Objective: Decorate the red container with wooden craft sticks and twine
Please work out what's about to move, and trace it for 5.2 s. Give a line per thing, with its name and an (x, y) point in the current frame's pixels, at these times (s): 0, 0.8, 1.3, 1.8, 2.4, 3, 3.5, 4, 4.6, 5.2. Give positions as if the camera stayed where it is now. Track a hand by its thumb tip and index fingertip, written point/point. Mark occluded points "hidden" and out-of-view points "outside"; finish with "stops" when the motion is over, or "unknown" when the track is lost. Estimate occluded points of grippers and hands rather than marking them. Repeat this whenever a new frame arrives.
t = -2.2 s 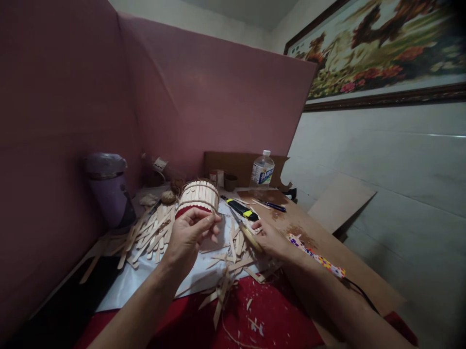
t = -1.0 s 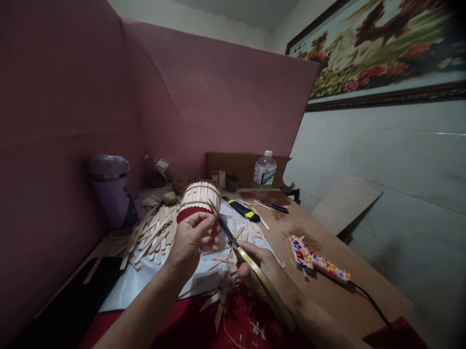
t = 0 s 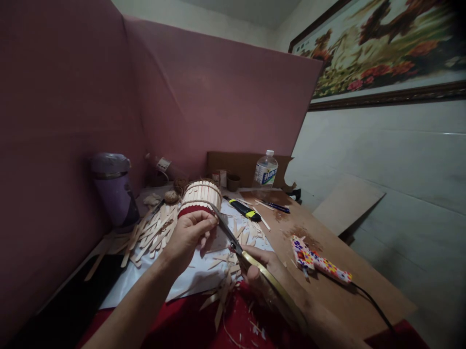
gold-handled scissors: (245, 256) (246, 259) (244, 260) (245, 258) (245, 260) (256, 244) (244, 237) (254, 240) (271, 246) (271, 246)
length of jute twine: (214, 210) (216, 211) (215, 211) (217, 212) (218, 213) (218, 214) (218, 215) (219, 218) (219, 217) (217, 212)
left hand: (219, 219)/(214, 230) (221, 219)/(219, 231) (222, 222)/(218, 236) (226, 224)/(222, 239) (228, 224)/(225, 237) (228, 223)/(225, 236) (229, 225)/(226, 236) (228, 225)/(226, 240) (197, 243)/(201, 246) (214, 254)/(218, 257)
right hand: (250, 268)/(225, 263) (240, 275)/(235, 278) (241, 276)/(226, 259) (241, 273)/(229, 265) (231, 274)/(231, 266) (245, 247)/(251, 243) (252, 244)/(252, 243) (232, 235)/(222, 233) (232, 228)/(228, 232) (229, 221)/(228, 226)

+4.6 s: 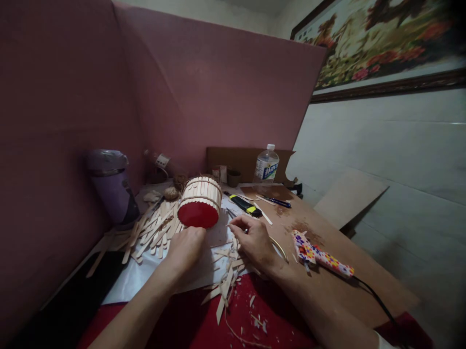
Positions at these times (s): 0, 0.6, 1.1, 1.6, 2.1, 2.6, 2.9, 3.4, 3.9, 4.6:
red container covered in craft sticks: (200, 203) (200, 203) (198, 203) (210, 207) (210, 219) (212, 221) (212, 221) (212, 216) stops
length of jute twine: (219, 213) (216, 208) (199, 200) (211, 210) (211, 215) (212, 226) (216, 230) (214, 239) stops
left hand: (197, 239)/(201, 242) (214, 250)/(219, 253) (177, 190)/(174, 191) (189, 201)/(187, 201) (180, 205)/(177, 207) (180, 204)/(178, 206) (208, 222)/(209, 218) (214, 241)/(210, 239) (217, 241)/(213, 241) (212, 245)/(214, 244)
right hand: (232, 224)/(228, 228) (228, 217)/(228, 222) (219, 188)/(220, 194) unknown

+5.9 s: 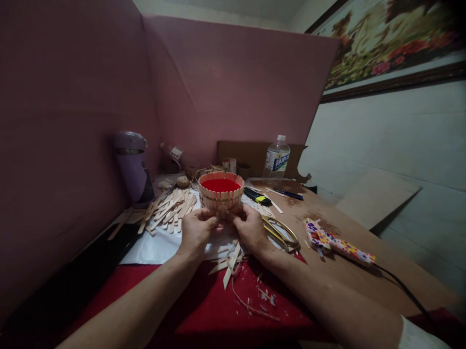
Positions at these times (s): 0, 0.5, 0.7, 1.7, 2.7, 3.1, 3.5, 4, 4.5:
left hand: (222, 217)/(216, 214) (222, 215)/(220, 216) (222, 214)/(220, 215) (218, 217)/(220, 217) (219, 217)/(220, 218) (217, 217)/(220, 217) (216, 214)/(218, 218) (205, 206)/(204, 210) unknown
right hand: (228, 212)/(230, 215) (229, 213)/(230, 215) (230, 212)/(231, 215) (227, 211)/(231, 213) (229, 211)/(232, 210) (229, 209)/(231, 209) (236, 205)/(237, 205) (244, 202)/(245, 202) (241, 199)/(243, 201)

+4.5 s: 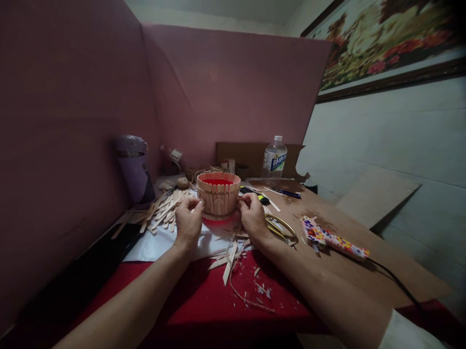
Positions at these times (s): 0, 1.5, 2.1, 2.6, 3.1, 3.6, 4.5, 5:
red container covered in craft sticks: (218, 195) (220, 197) (216, 194) (216, 189) (216, 190) (214, 191) (217, 188) (217, 185)
length of jute twine: (219, 212) (220, 188) (217, 189) (216, 184) (218, 189) (216, 189) (219, 189) (219, 188)
right hand: (239, 198)/(241, 200) (243, 196)/(243, 197) (246, 193)/(247, 196) (225, 166)/(227, 170) (227, 174)/(228, 177) (223, 176)/(223, 179) (226, 178)/(227, 182) (226, 179)/(225, 184)

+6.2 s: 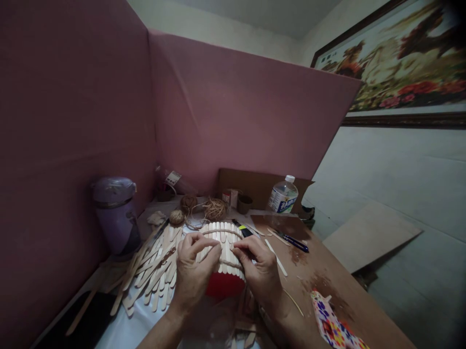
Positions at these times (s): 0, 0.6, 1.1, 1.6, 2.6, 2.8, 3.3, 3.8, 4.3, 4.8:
left hand: (220, 245)/(218, 246) (218, 248)/(222, 246) (211, 252)/(218, 246) (212, 254)/(219, 247) stops
right hand: (236, 248)/(232, 251) (240, 249)/(231, 249) (240, 257)/(227, 249) (238, 261)/(228, 246) stops

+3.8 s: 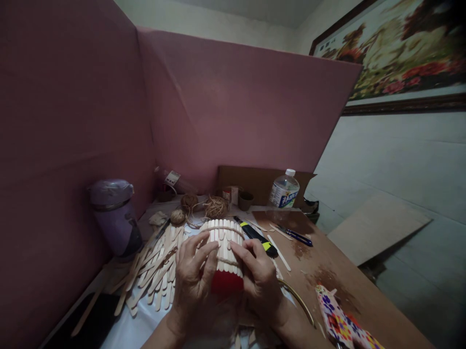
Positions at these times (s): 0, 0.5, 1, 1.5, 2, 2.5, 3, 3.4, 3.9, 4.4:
left hand: (212, 255)/(220, 246) (213, 254)/(221, 245) (213, 255)/(221, 247) (213, 254)/(218, 245) (219, 243)/(218, 247) (213, 241)/(214, 251) (209, 240)/(208, 251) (210, 243)/(212, 248) (213, 246)/(214, 247) (213, 246)/(215, 246)

